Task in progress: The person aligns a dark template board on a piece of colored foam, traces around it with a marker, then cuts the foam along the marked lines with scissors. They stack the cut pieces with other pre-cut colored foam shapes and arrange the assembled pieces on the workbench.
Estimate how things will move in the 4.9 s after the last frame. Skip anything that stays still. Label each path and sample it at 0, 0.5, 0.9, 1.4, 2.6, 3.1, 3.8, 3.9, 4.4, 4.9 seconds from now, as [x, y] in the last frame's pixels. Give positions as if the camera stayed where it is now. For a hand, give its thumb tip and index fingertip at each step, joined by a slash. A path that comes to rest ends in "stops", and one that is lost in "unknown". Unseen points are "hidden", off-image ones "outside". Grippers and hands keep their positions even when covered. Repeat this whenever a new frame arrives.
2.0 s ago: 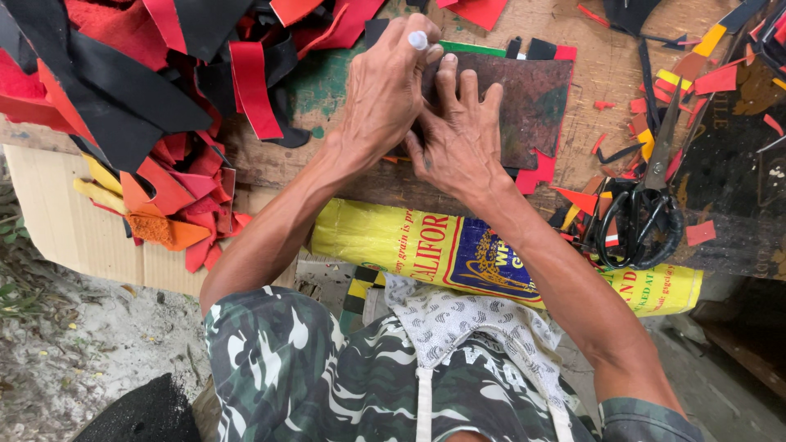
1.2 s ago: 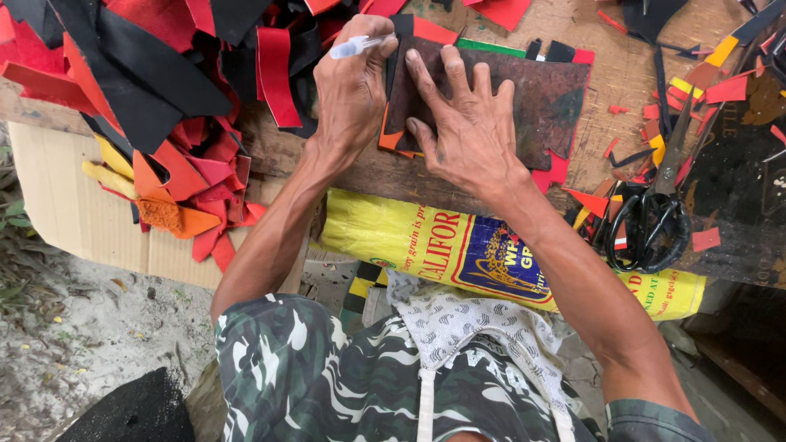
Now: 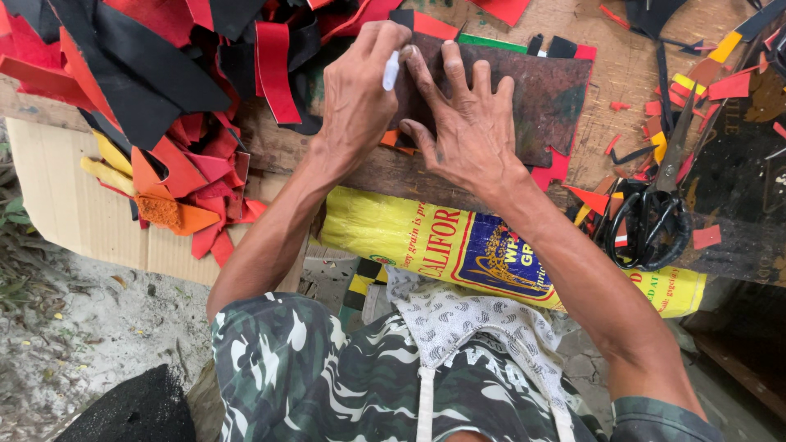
white marker pen: [392, 70] [360, 130] [351, 119] [370, 125] [394, 108] [385, 156] [373, 136] [379, 139] [381, 123] [401, 130]
left hand: [400, 51]/[400, 37] [379, 117]/[380, 102] [376, 115]/[378, 102] [371, 131]/[379, 121] [399, 129]/[401, 117] [394, 149]/[398, 138] [401, 153]/[399, 147] [396, 155]/[398, 147] [400, 150]/[399, 141] [415, 155]/[416, 145]
right hand: [407, 125]/[412, 50] [408, 128]/[412, 56] [412, 144]/[408, 66] [413, 144]/[407, 67] [413, 143]/[411, 65] [418, 148]/[422, 73] [418, 149]/[422, 78] [418, 149]/[425, 79] [438, 154]/[422, 81] [442, 153]/[431, 97]

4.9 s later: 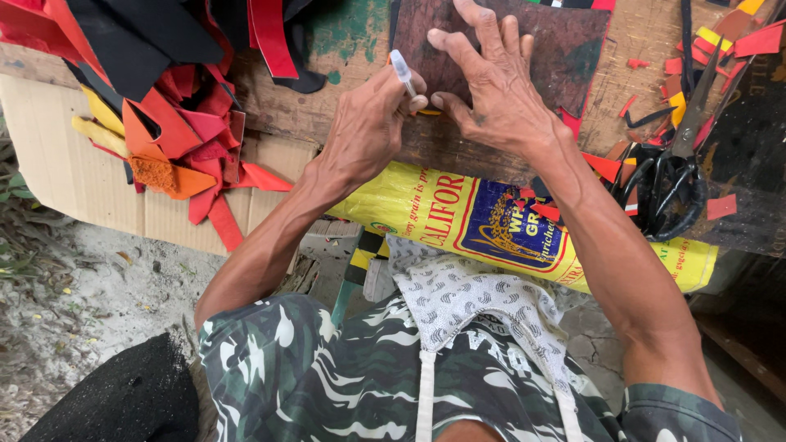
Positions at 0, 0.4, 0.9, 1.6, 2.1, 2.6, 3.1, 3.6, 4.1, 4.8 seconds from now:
white marker pen: [403, 72] [445, 83] [434, 77] [505, 91] [504, 93] [514, 96] [540, 101] [541, 109] [559, 71] [568, 99]
left hand: [417, 102]/[418, 89] [432, 109]/[441, 95] [441, 109]/[448, 98] [491, 118]/[500, 101] [506, 121]/[511, 110] [506, 125]/[524, 112] [516, 129]/[543, 112] [533, 130]/[548, 123] [528, 108]/[544, 100] [511, 117]/[568, 65]
right hand: [446, 105]/[435, 39] [465, 104]/[446, 48] [478, 114]/[458, 73] [509, 112]/[490, 81] [517, 120]/[508, 94] [528, 126]/[516, 95] [541, 118]/[533, 96] [550, 122]/[528, 92] [554, 132]/[536, 90] [594, 158]/[632, 108]

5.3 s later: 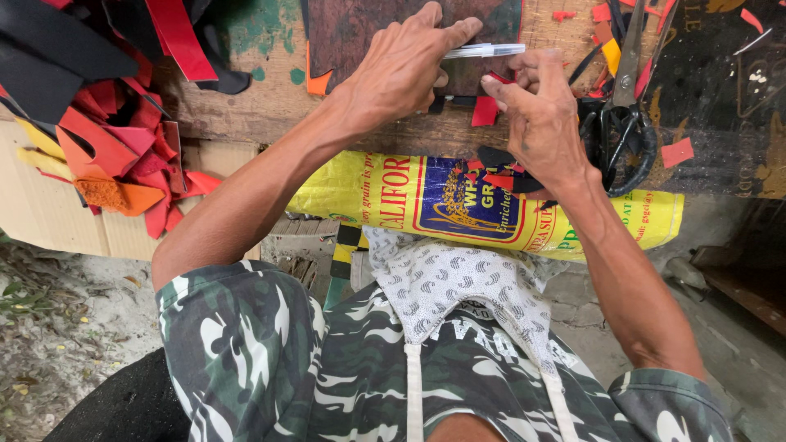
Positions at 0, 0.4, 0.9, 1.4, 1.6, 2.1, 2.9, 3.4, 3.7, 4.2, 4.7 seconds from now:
white marker pen: [484, 50] [488, 35] [436, 6] [394, 41] [402, 43] [423, 67] [431, 73] [419, 59] [431, 61] [468, 66] [456, 65]
left hand: [431, 79]/[472, 14] [434, 76]/[474, 10] [429, 34]/[440, 3] [425, 72]/[424, 70] [429, 76]/[425, 72] [435, 88]/[446, 82] [445, 89]/[454, 83] [440, 86]/[446, 80] [453, 86]/[453, 77] [468, 92]/[480, 80] [463, 88]/[469, 78]
right hand: [510, 100]/[489, 82] [499, 94]/[464, 88] [509, 98]/[441, 89] [514, 91]/[445, 87] [514, 91]/[452, 84] [503, 100]/[461, 81] [497, 99]/[463, 76] [499, 97]/[464, 75] [496, 95]/[468, 74] stops

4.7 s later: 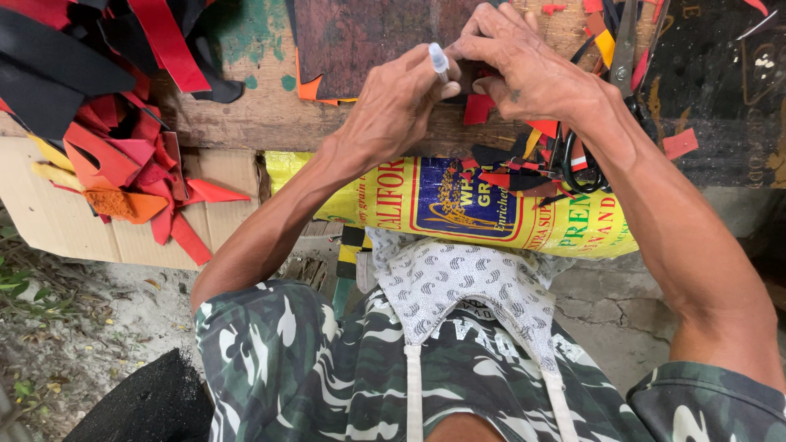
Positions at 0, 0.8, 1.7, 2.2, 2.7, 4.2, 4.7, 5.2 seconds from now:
white marker pen: [438, 63] [469, 57] [497, 58] [461, 38] [475, 60] outside hidden hidden
dark brown template board: [402, 31] [402, 31] [402, 31] [402, 31] [402, 31] [400, 16] outside hidden
left hand: [447, 86]/[451, 75] [476, 86]/[479, 74] [498, 80]/[497, 66] [478, 74]/[481, 62] [476, 87]/[480, 74] [307, 11]/outside outside outside
right hand: [486, 90]/[457, 68] [498, 79]/[465, 66] [491, 80]/[462, 37] [502, 78]/[471, 49] [502, 75]/[459, 38] [420, 84]/outside outside [607, 132]/[626, 107]

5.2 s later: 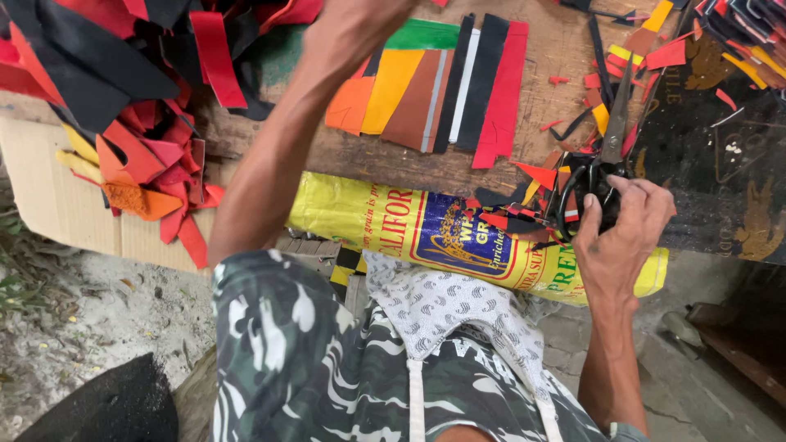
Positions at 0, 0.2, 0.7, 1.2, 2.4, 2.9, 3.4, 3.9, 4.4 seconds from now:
multicolored patchwork foam piece: [393, 83] [393, 83] [383, 94] [382, 100] [454, 172] [433, 192] [457, 114] [429, 102] [413, 87]
black-handled scissors: [607, 160] [607, 164] [622, 241] [445, 222] [572, 158] [572, 151] [608, 163] [563, 163] [515, 221]
left hand: [399, 7]/[396, 2] [321, 44]/[317, 44] [354, 97]/[311, 64] [353, 96]/[310, 74] [400, 190]/[424, 127] [402, 173]/[426, 134] [299, 139]/[389, 119] [431, 182]/[431, 152] [448, 140]/[428, 117]
right hand: [591, 201]/[608, 182] [584, 217]/[610, 192] [573, 299]/[587, 272] [421, 253]/[438, 272] [512, 196]/[518, 201] [526, 189]/[527, 202] [560, 169]/[560, 183] [488, 181]/[492, 183] [471, 256]/[477, 246]

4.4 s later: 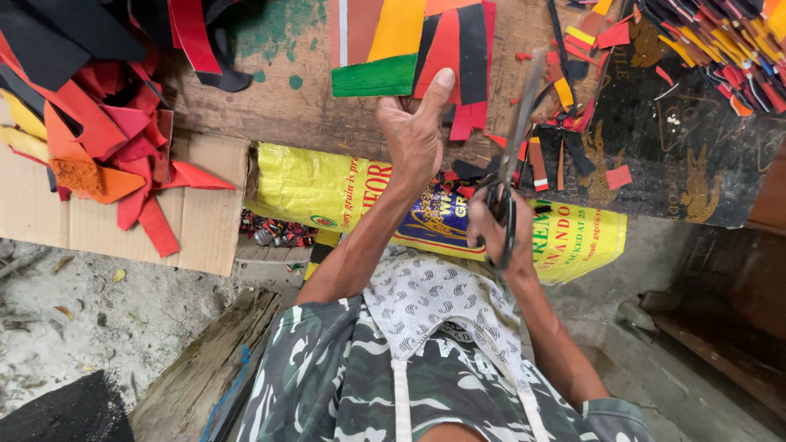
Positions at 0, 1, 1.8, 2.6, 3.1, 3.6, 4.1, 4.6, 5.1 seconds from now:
multicolored patchwork foam piece: [405, 33] [423, 50] [432, 47] [456, 58] [480, 53] [496, 92] [468, 50] [459, 53] [460, 56]
black-handled scissors: [507, 172] [484, 171] [489, 169] [510, 158] [510, 172] [618, 109] [565, 109] [508, 172] [504, 171]
left hand: [445, 78]/[424, 57] [466, 93]/[456, 86] [475, 94]/[464, 89] [480, 113]/[477, 111] [492, 119]/[486, 116] [445, 139]/[460, 109] [468, 91]/[462, 62] [477, 99]/[473, 93] [476, 106]/[470, 103]
right hand: [469, 205]/[471, 200] [456, 191]/[458, 187] [465, 191]/[464, 209] [483, 179]/[479, 192] [487, 180]/[479, 209] [564, 138]/[553, 150] [513, 134]/[517, 137] [476, 211]/[475, 207] [478, 201]/[475, 208]

